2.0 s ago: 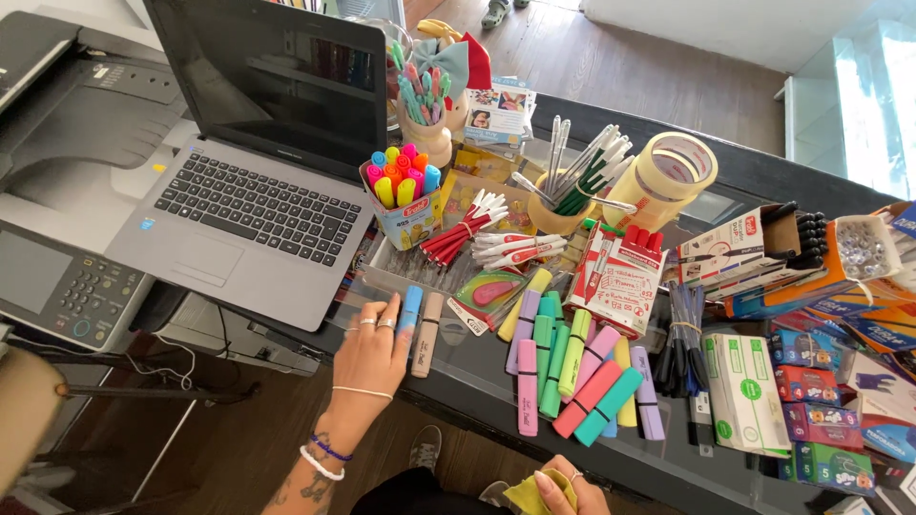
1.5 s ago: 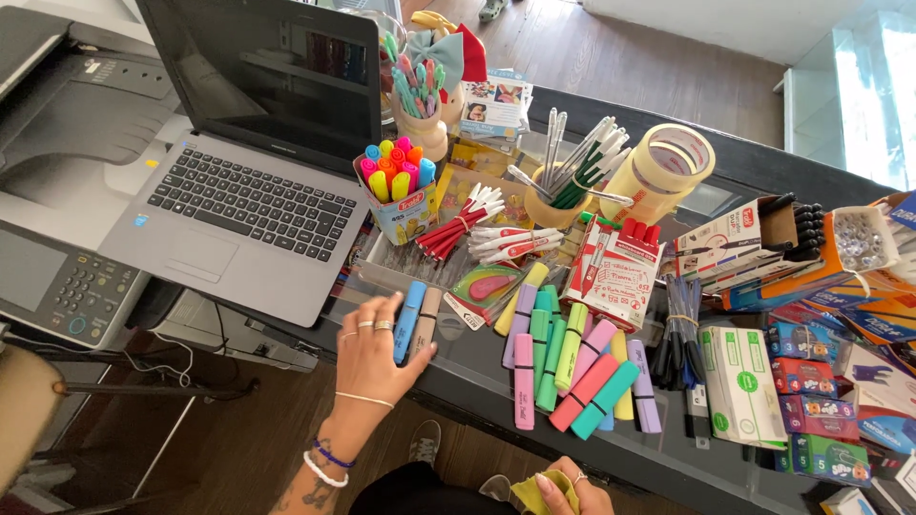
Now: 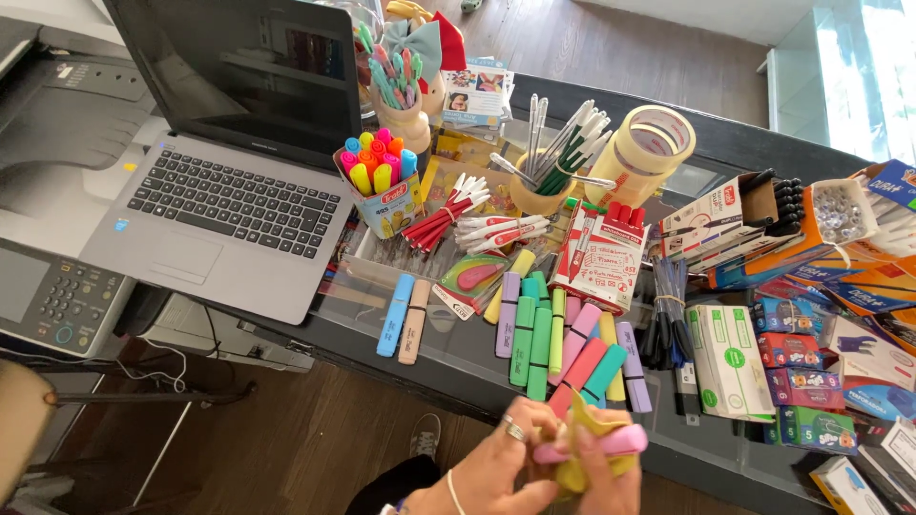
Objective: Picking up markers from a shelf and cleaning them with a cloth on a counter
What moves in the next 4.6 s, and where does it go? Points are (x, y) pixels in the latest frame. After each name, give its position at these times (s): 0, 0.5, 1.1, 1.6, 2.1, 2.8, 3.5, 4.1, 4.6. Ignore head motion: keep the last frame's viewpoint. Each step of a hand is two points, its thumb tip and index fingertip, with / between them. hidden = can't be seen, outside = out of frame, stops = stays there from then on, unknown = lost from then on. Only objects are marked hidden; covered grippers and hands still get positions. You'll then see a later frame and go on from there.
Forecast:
yellow-green cloth: (590, 436) (550, 478) (524, 488) (512, 486) (558, 485) (545, 483) (534, 463) (567, 408) (516, 442)
pink highlighter: (591, 446) (600, 472) (564, 452) (536, 416) (369, 309) stops
lilac highlighter: (507, 313) (507, 313) (507, 313) (507, 313) (507, 313) (507, 313) (509, 307) (562, 418) (562, 433)
left hand: (550, 473)/(556, 436) (487, 395)/(523, 349) (582, 443)/(592, 435) (546, 434)/(564, 406) (383, 299)/(371, 281) (532, 354)/(492, 342) (512, 327)/(493, 339) (532, 443)/(529, 429) (523, 462)/(507, 430)
right hand: (575, 422)/(583, 418) (608, 462)/(595, 460) (551, 473)/(544, 452) (553, 454)/(532, 464) (578, 440)/(576, 482) (574, 451)/(540, 472) (570, 443)/(532, 424) (571, 391)/(560, 393) (533, 426)/(522, 420)

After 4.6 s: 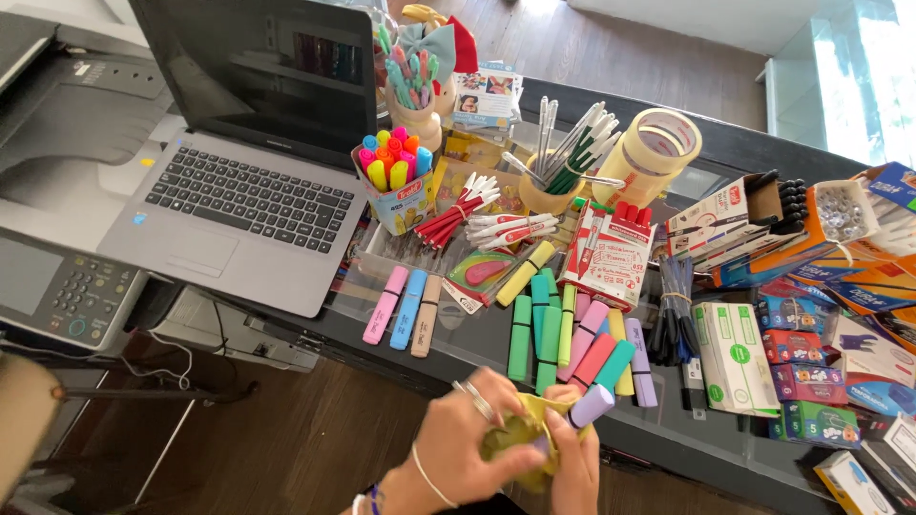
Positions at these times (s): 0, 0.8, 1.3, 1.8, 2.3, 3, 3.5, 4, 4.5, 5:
yellow-green cloth: (527, 432) (475, 472) (572, 482) (556, 482) outside (664, 506) (649, 472) (616, 444) (611, 464) (544, 482)
lilac highlighter: (575, 419) (492, 395) (372, 290) (386, 314) stops
lilac highlighter: (640, 362) (640, 362) (640, 362) (640, 362) (646, 379) (633, 447) (624, 498) (623, 465) (642, 482) (583, 459)
left hand: (538, 446)/(521, 417) (500, 391)/(496, 334) (373, 302)/(377, 273) (498, 341)/(517, 327) (642, 377)/(655, 380) (647, 466)/(648, 432) (611, 489)/(611, 511) (606, 496)/(604, 464) (593, 508)/(571, 486) (598, 480)/(597, 454)
right hand: (543, 416)/(532, 411) (501, 441)/(502, 440) (563, 473)/(558, 484) (566, 480)/(554, 474) outside/(612, 495) (714, 498)/(675, 456) (678, 455)/(664, 464) (622, 437)/(617, 434) (632, 458)/(629, 461) (551, 457)/(547, 455)

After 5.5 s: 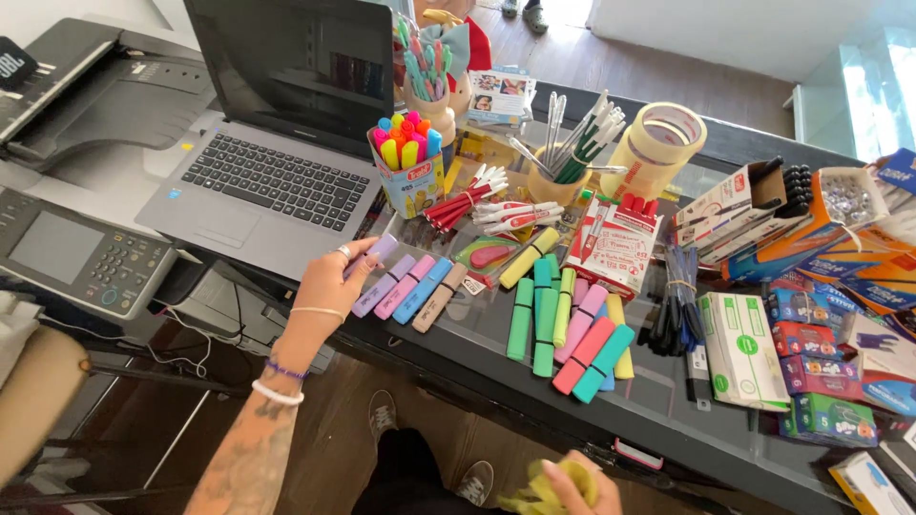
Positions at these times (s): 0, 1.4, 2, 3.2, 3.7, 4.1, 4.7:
yellow-green cloth: (550, 491) (577, 504) (520, 452) (583, 453) (571, 462) (528, 475) (582, 440)
lilac highlighter: (372, 257) (389, 279) stops
pink highlighter: (581, 320) (581, 320) (601, 295) (576, 432) (607, 463) (550, 436) (559, 424)
teal highlighter: (603, 363) (603, 363) (606, 372) (640, 374) stops
left hand: (377, 261)/(380, 243) (576, 397)/(572, 332) (606, 306)/(587, 296) (551, 450)/(550, 446) (560, 474)/(549, 446) (539, 436)/(538, 399) (541, 430)/(561, 391)
right hand: (541, 465)/(557, 495) (569, 481)/(578, 505) (526, 419)/(549, 367) (630, 438)/(597, 401) (598, 436)/(589, 453) (560, 447)/(560, 430) (623, 430)/(604, 403)

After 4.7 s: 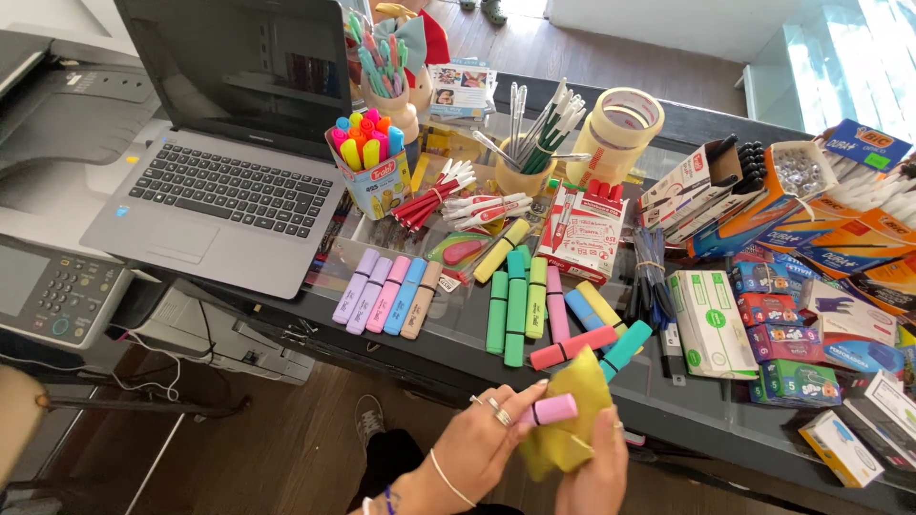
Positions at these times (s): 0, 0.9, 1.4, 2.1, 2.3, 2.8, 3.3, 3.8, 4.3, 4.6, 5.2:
yellow-green cloth: (567, 426) (516, 439) (473, 461) (512, 467) (514, 467) (524, 469) (518, 462) (537, 454) (559, 427) (583, 423) (551, 423)
pink highlighter: (542, 413) (573, 396) (405, 309) (389, 287) (392, 287) (393, 293) stops
pink highlighter: (557, 303) (557, 303) (557, 303) (557, 303) (557, 303) (557, 303) (570, 311) (560, 305) (548, 412) (540, 446) (581, 430)
left hand: (524, 422)/(542, 381) (527, 421)/(512, 396) (417, 315)/(417, 272) (411, 286)/(401, 252) (410, 287)/(393, 262) (455, 304)/(460, 283) (560, 319)/(575, 319) (533, 328)/(529, 317) (512, 427)/(529, 387) (531, 446)/(547, 413) (525, 442)/(513, 421)
right hand: (605, 413)/(585, 388) (543, 421)/(522, 422) (472, 453)/(478, 436) (511, 452)/(506, 453) (513, 454)/(511, 453) (519, 460)/(516, 458) (514, 433)/(526, 379) (541, 418)/(545, 380) (608, 405)/(596, 383) (610, 397)/(592, 422) (561, 403)/(563, 408)

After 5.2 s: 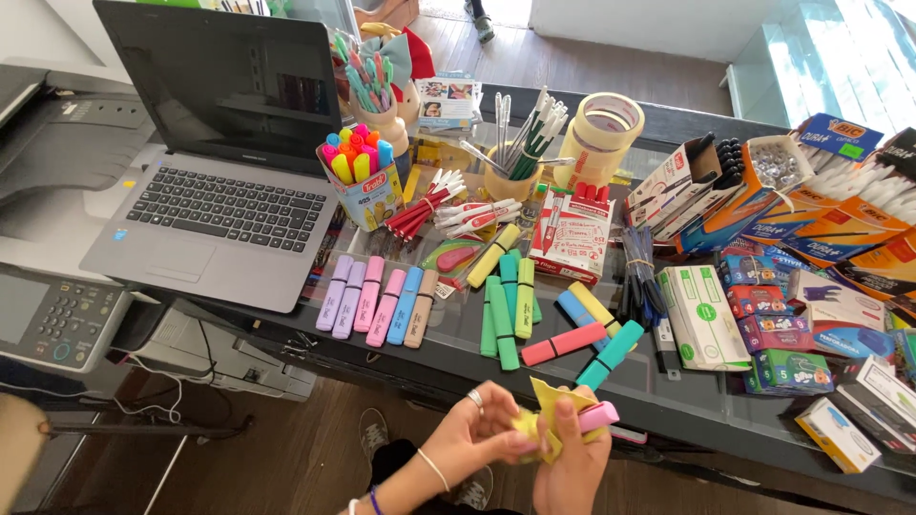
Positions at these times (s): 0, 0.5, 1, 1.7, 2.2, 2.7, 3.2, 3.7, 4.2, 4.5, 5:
yellow-green cloth: (552, 421) (514, 426) (484, 462) (501, 472) (512, 475) (587, 419) (606, 449) (600, 459) (584, 449) (585, 426) (550, 454)
pink highlighter: (580, 422) (550, 406) (385, 322) (383, 284) (378, 295) stops
blue highlighter: (578, 312) (578, 312) (578, 312) (578, 312) (578, 312) (578, 312) (595, 331) (568, 315) (526, 392) (541, 426) (551, 487)
blue highlighter cap: hidden hidden hidden hidden hidden hidden hidden (546, 283) (538, 354) (565, 403) (584, 478)
coral red highlighter: (563, 343) (563, 343) (563, 343) (563, 343) (563, 343) (592, 367) (585, 363) stops
teal highlighter: (610, 355) (610, 355) (610, 355) (610, 355) (610, 355) (637, 392) stops
left hand: (527, 440)/(515, 420) (516, 458)/(501, 395) (398, 313)/(399, 310) (415, 325)/(394, 271) (465, 329)/(458, 283) (578, 365)/(576, 355) (558, 299)/(578, 294) (553, 292)/(552, 289) (500, 325)/(551, 361) (535, 375)/(575, 402) (541, 475)/(539, 514)
right hand: (561, 400)/(563, 405) (524, 411)/(515, 413) (447, 449)/(465, 465) (486, 450)/(498, 472) (504, 457)/(514, 475) (596, 414)/(607, 376) (618, 452)/(628, 436) (610, 443)/(608, 447) (616, 423)/(598, 408) (582, 420)/(580, 382) (580, 476)/(572, 470)

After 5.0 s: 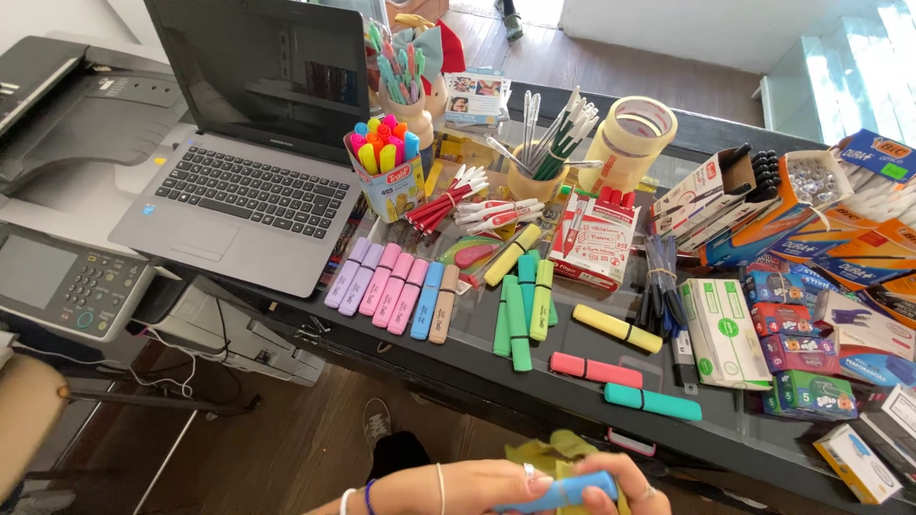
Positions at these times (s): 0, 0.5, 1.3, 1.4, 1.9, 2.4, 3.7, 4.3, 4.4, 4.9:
yellow-green cloth: (558, 461) (558, 457) (558, 450) (556, 448) (574, 469) (571, 474) (580, 467) (569, 448) (568, 450) (529, 439)
blue highlighter: (558, 494) (480, 429) (534, 474) (531, 475) (543, 469) (560, 468) (549, 409) (590, 439) (593, 438) (614, 453)
blue highlighter cap: (593, 488) (603, 483) (619, 476) (614, 477) (604, 473) (596, 472) (575, 380) (636, 437) (640, 433) (645, 453)
left hand: (551, 481)/outside (487, 446)/(483, 456) (528, 483)/(568, 469) (528, 481)/(567, 468) (537, 479)/(569, 452) (537, 478)/(566, 450) (528, 413)/(538, 418) (572, 456)/(554, 436) (571, 462)/(551, 438) (560, 479)/(529, 445)

